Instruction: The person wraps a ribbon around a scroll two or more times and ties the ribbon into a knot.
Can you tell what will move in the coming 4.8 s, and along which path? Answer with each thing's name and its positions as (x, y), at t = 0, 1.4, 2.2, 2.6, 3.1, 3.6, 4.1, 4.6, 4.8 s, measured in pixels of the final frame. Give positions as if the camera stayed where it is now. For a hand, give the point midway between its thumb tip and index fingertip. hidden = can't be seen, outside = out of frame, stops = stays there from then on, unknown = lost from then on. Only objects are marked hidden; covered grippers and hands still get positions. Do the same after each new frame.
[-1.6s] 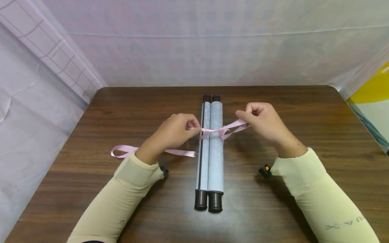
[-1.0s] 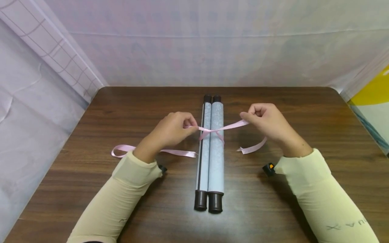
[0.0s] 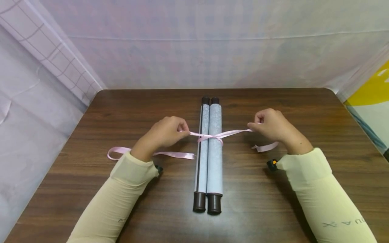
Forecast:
left hand: (187, 134) (185, 141) (194, 137) (195, 141) (196, 143) (195, 140) (195, 136) (196, 136) (198, 135)
right hand: (252, 127) (252, 135) (247, 128) (228, 140) (226, 149) (230, 153) stops

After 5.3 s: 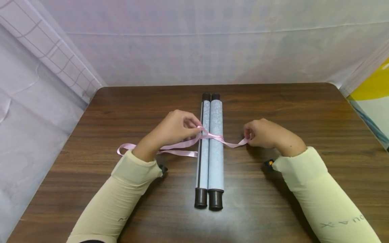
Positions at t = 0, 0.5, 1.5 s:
right hand: (248, 139) (276, 131) (264, 117)

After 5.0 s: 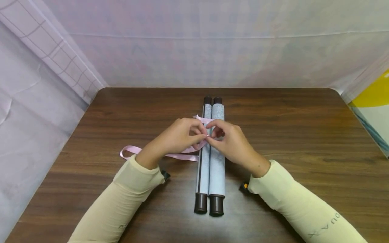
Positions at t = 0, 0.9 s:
left hand: (205, 137) (196, 127)

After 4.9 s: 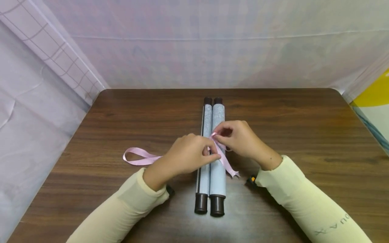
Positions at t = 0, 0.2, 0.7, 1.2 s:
left hand: (217, 156) (210, 145) (208, 140) (207, 140)

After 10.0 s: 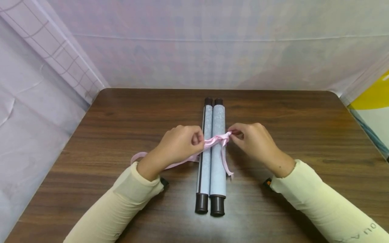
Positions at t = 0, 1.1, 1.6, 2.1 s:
left hand: (201, 143) (195, 149) (192, 149) (190, 151)
right hand: (228, 134) (238, 142) (242, 144) (246, 145)

